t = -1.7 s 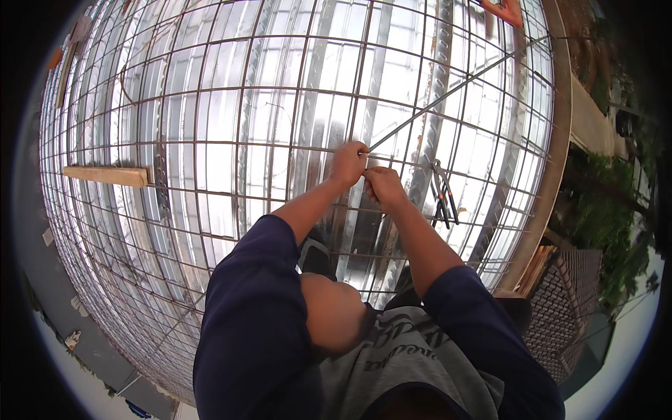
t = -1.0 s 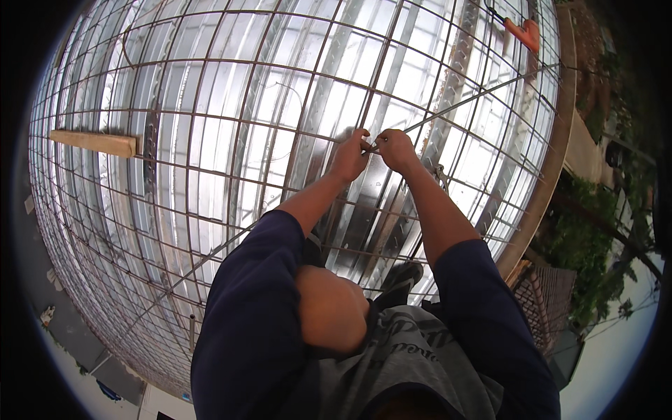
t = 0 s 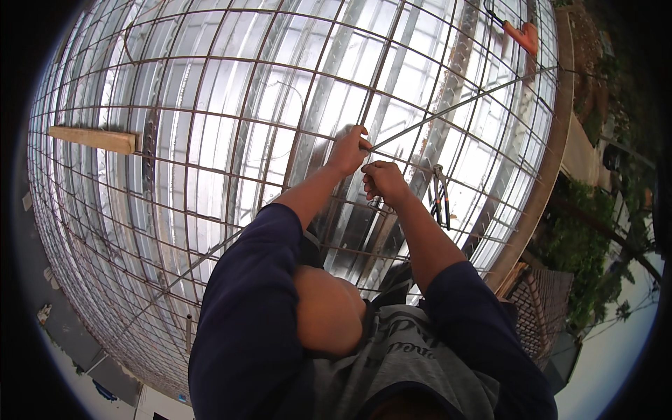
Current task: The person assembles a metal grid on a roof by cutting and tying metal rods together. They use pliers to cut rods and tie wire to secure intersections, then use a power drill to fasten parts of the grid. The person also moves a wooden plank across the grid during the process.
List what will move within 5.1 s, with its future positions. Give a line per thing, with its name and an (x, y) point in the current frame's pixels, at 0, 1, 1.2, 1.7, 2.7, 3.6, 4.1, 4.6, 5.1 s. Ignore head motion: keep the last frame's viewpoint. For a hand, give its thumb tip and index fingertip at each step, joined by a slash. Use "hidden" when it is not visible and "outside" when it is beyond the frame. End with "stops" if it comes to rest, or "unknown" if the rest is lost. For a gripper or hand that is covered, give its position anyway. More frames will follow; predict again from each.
pliers with black and orange handles: (440, 195) (463, 201) (462, 195) (415, 183) (388, 192) (374, 188) (378, 203) (400, 170) (386, 194)
thin dark tie wire: (369, 159) (378, 157) (370, 159) (384, 165) (382, 165) (384, 167) hidden hidden hidden
left hand: (366, 152)/(364, 135) (388, 161)/(368, 173) (381, 165)/(376, 175) (392, 169)/(393, 170) (392, 176)/(392, 178) (390, 172)/(388, 172) (390, 159)/(400, 164) (397, 143)/(404, 147) (392, 157)/(395, 164)
right hand: (367, 168)/(363, 175) (439, 207)/(439, 205) (441, 204)/(436, 184) (433, 189)/(427, 157) (422, 194)/(419, 183) (422, 181)/(421, 176) (399, 209)/(403, 209) (440, 166)/(444, 162) (404, 216)/(404, 218)

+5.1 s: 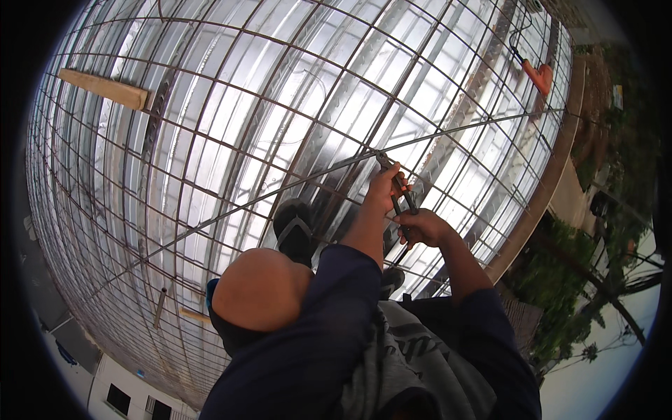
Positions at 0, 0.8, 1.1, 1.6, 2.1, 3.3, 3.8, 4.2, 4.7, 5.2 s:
pliers with black and orange handles: (400, 192) (400, 190) (411, 181) (416, 165) (397, 192) (399, 194) (399, 192) (385, 197) (398, 190) (401, 186)
left hand: (397, 163)/(399, 170) (393, 159)/(399, 166) (396, 155)/(401, 161) (399, 150)/(407, 157) (394, 161)/(400, 168) (397, 164)/(397, 169) (390, 155)/(393, 174) (385, 166)/(390, 173) (390, 158)/(394, 170) (396, 159)/(397, 163)
right hand: (401, 220)/(400, 223) (405, 219)/(402, 229) (427, 209)/(437, 199) (444, 171)/(445, 168) (395, 218)/(394, 221) (396, 220)/(406, 219) (406, 216)/(411, 226) (386, 221)/(385, 226) (407, 220)/(408, 218) (403, 222)/(417, 212)

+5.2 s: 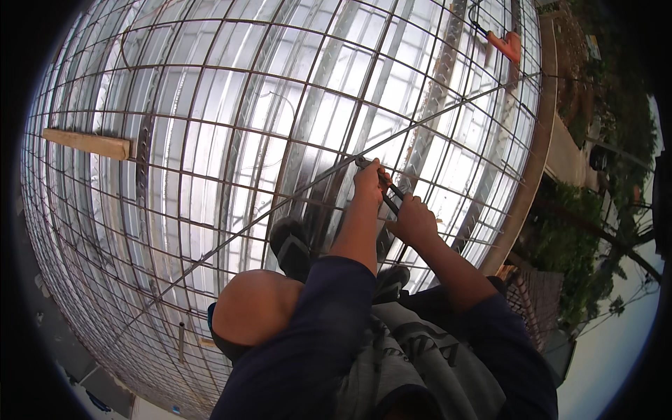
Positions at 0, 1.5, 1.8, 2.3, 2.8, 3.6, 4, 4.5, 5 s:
pliers with black and orange handles: (386, 186) (457, 217) (492, 228) (576, 259) (482, 186) (487, 150) (491, 152) (473, 165) (479, 151)
thin dark tie wire: hidden (471, 91) (436, 83) (438, 62) (355, 54) (437, 81) (456, 43) (473, 67) (487, 82)
left hand: (377, 160)/(379, 164) (469, 92)/(459, 97) (438, 77)/(433, 82) (445, 60)/(441, 66) (376, 24)/(365, 26) (444, 50)/(424, 51) (466, 43)/(447, 40) (476, 72)/(465, 72) (489, 69)/(477, 66)
right hand: (394, 222)/(407, 209) (449, 240)/(436, 241) (473, 266)/(481, 261) (558, 287)/(563, 282) (477, 205)/(485, 206) (480, 162)/(480, 155) (483, 155)/(489, 165) (473, 159)/(480, 158) (473, 157)/(480, 159)

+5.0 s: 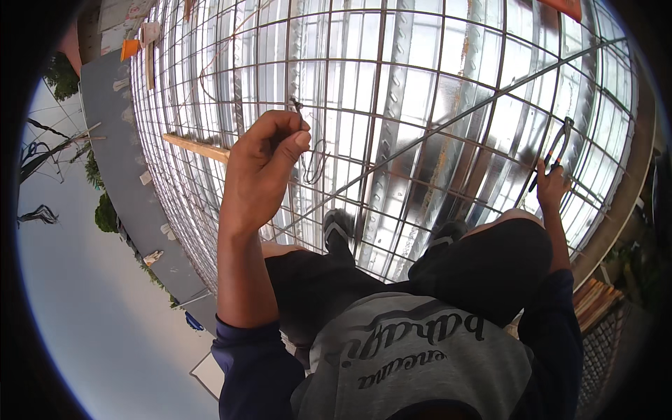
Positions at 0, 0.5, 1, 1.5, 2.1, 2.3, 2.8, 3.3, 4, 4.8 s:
thin dark tie wire: (307, 152) (319, 150) (400, 88) (517, 76) (535, 25) (518, 39) (524, 26) (526, 12) (511, 126) (493, 97)
left hand: (309, 133)/(307, 129) (293, 99)/(291, 87) (389, 35)/(389, 30) (516, 14)/(512, 16) outside outside outside outside (469, 41)/(469, 34) (498, 77)/(500, 68)
right hand: (540, 165)/(554, 167) (538, 170)/(542, 160) (544, 175)/(543, 162) (518, 112)/(529, 83) (576, 81)/(562, 75) (564, 88)/(544, 83) (534, 37)/(520, 48) (541, 28)/(536, 33) (509, 149)/(508, 140) (498, 113)/(496, 106)

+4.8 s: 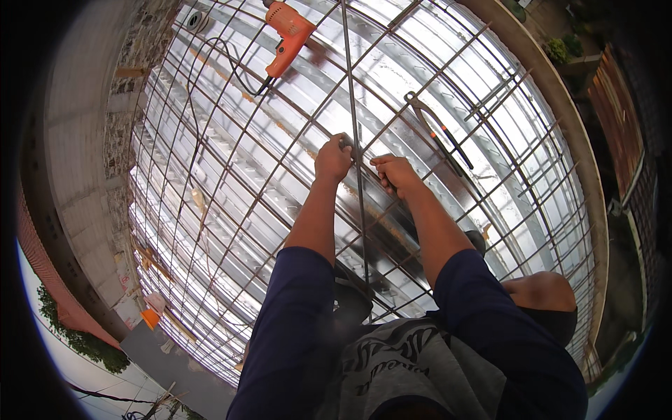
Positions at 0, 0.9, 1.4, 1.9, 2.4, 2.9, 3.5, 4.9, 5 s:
pliers with black and orange handles: (438, 131) (438, 131) (438, 131) (438, 131) (438, 131) (438, 131) (436, 126) (377, 145) (373, 143)
thin dark tie wire: (363, 163) (358, 164) (354, 159) (361, 167) (357, 157) (350, 172) (351, 148) (380, 165) (380, 165)
left hand: (348, 149)/(342, 138) (351, 157)/(350, 159) (344, 154)/(353, 161) (372, 178)/(372, 182) (351, 154)/(351, 159) (350, 160)/(349, 157) (360, 154)/(337, 142) (421, 181)/(414, 158) (421, 181)/(415, 158)
right hand: (378, 167)/(372, 164) (370, 172)/(364, 172) (353, 160)/(361, 166) (359, 159)/(365, 160) (361, 161)/(364, 161) (330, 176)/(338, 171) (428, 128)/(441, 116) (387, 159)/(359, 135) (386, 157)/(356, 136)

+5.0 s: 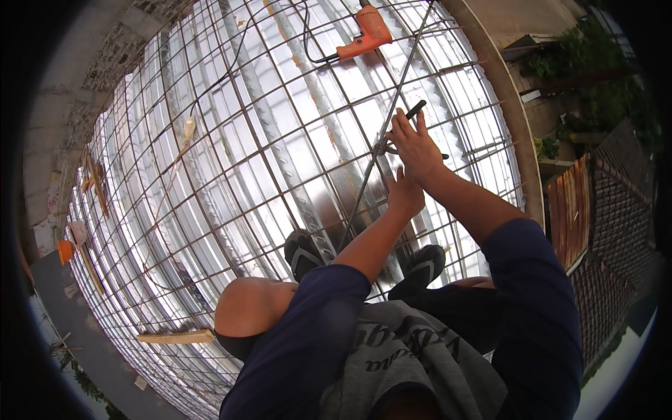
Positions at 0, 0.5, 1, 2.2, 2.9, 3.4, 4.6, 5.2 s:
pliers with black and orange handles: (411, 139) (407, 139) (406, 172) (401, 185) (404, 176) (404, 177) (409, 173) (405, 180)
thin dark tie wire: (387, 165) (390, 166) (373, 165) hidden hidden hidden hidden hidden
left hand: (418, 188)/(417, 170) (419, 189)/(419, 170) (375, 174)/(371, 170) (384, 163)/(396, 171) (396, 158)/(399, 165) (398, 158)/(399, 163) (396, 152)/(399, 159) (396, 158)/(399, 164)
right hand: (407, 155)/(392, 130) (407, 150)/(398, 133) (403, 177)/(408, 180) (407, 192)/(397, 199) (410, 183)/(410, 191) (411, 203)/(424, 191) (426, 189)/(430, 183) (413, 204)/(419, 201)

